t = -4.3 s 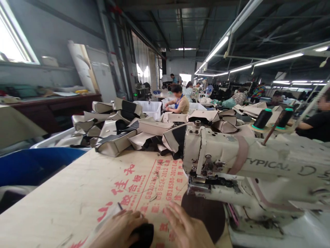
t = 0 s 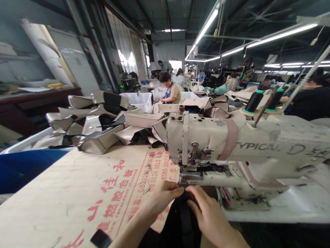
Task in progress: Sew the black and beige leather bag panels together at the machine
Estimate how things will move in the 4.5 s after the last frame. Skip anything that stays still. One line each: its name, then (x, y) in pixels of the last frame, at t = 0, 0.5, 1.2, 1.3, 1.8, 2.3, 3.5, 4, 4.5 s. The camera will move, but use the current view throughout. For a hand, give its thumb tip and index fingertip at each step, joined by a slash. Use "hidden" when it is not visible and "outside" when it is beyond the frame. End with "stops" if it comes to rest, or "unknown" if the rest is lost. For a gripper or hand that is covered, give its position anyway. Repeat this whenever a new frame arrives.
black and beige leather bag panel with buckle strap: (178, 226) (177, 238) (170, 239) (170, 239) (162, 239) (154, 243) (152, 194) (143, 196) (134, 199)
left hand: (186, 188)/(178, 198) (175, 206)/(183, 197) (171, 207)/(179, 197) (170, 211)/(178, 196) (169, 209)/(180, 192) (165, 216)/(168, 218) unknown
right hand: (192, 201)/(186, 191) (190, 201)/(185, 203) (188, 198)/(183, 200) (188, 198)/(183, 200) (188, 193)/(183, 195) (189, 199)/(184, 202) (179, 179)/(174, 182) unknown

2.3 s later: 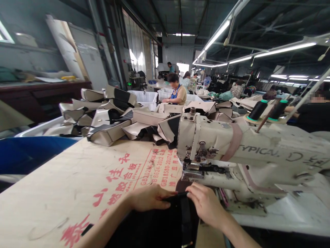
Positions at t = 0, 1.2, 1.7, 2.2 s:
black and beige leather bag panel with buckle strap: (157, 226) (157, 184) (149, 185) (141, 186)
right hand: (190, 192)/(185, 195) (182, 174)/(177, 176) unknown

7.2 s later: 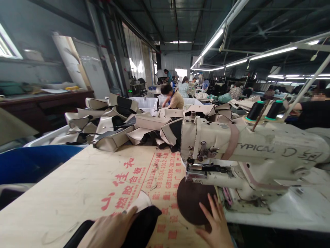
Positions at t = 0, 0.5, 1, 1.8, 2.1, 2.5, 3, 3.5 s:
black and beige leather bag panel with buckle strap: hidden hidden (180, 223) (184, 209) (184, 210) (184, 210) (182, 215) (185, 217)
right hand: (198, 226)/(200, 204) (189, 230)/(192, 205) (195, 198)/(186, 184) (194, 193)/(187, 189) (193, 196)/(189, 199) (193, 194)/(190, 196) (194, 193)/(188, 191) (194, 191)/(188, 192)

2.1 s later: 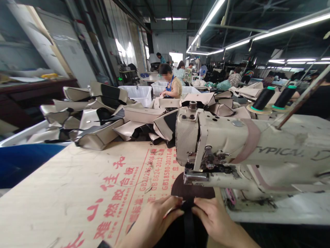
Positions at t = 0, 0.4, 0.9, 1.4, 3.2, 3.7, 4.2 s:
black and beige leather bag panel with buckle strap: (183, 231) (184, 232) (181, 238) (185, 240) (151, 200) (152, 193) (145, 184)
left hand: (181, 212)/(183, 207) (184, 196)/(175, 209) (182, 208)/(181, 199) (168, 220)/(188, 196) unknown
right hand: (194, 210)/(189, 213) (194, 208)/(190, 209) (196, 205)/(187, 204) (195, 203)/(188, 205) (183, 180)/(177, 187) (187, 174)/(181, 180) (185, 177)/(181, 182)

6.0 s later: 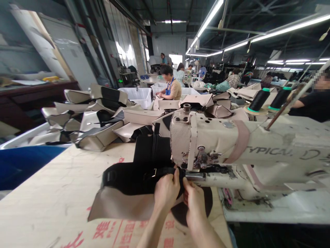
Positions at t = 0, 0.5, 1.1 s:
black and beige leather bag panel with buckle strap: (139, 183) (140, 177) (141, 175)
right hand: (184, 177)/(186, 190) (184, 175)/(182, 185) (290, 205)/(299, 190)

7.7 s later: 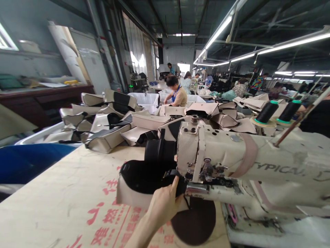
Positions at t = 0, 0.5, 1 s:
black and beige leather bag panel with buckle strap: (150, 176) (148, 177) (108, 214)
left hand: (181, 194)/(180, 178) (168, 194)/(173, 176) (138, 217)/(147, 195)

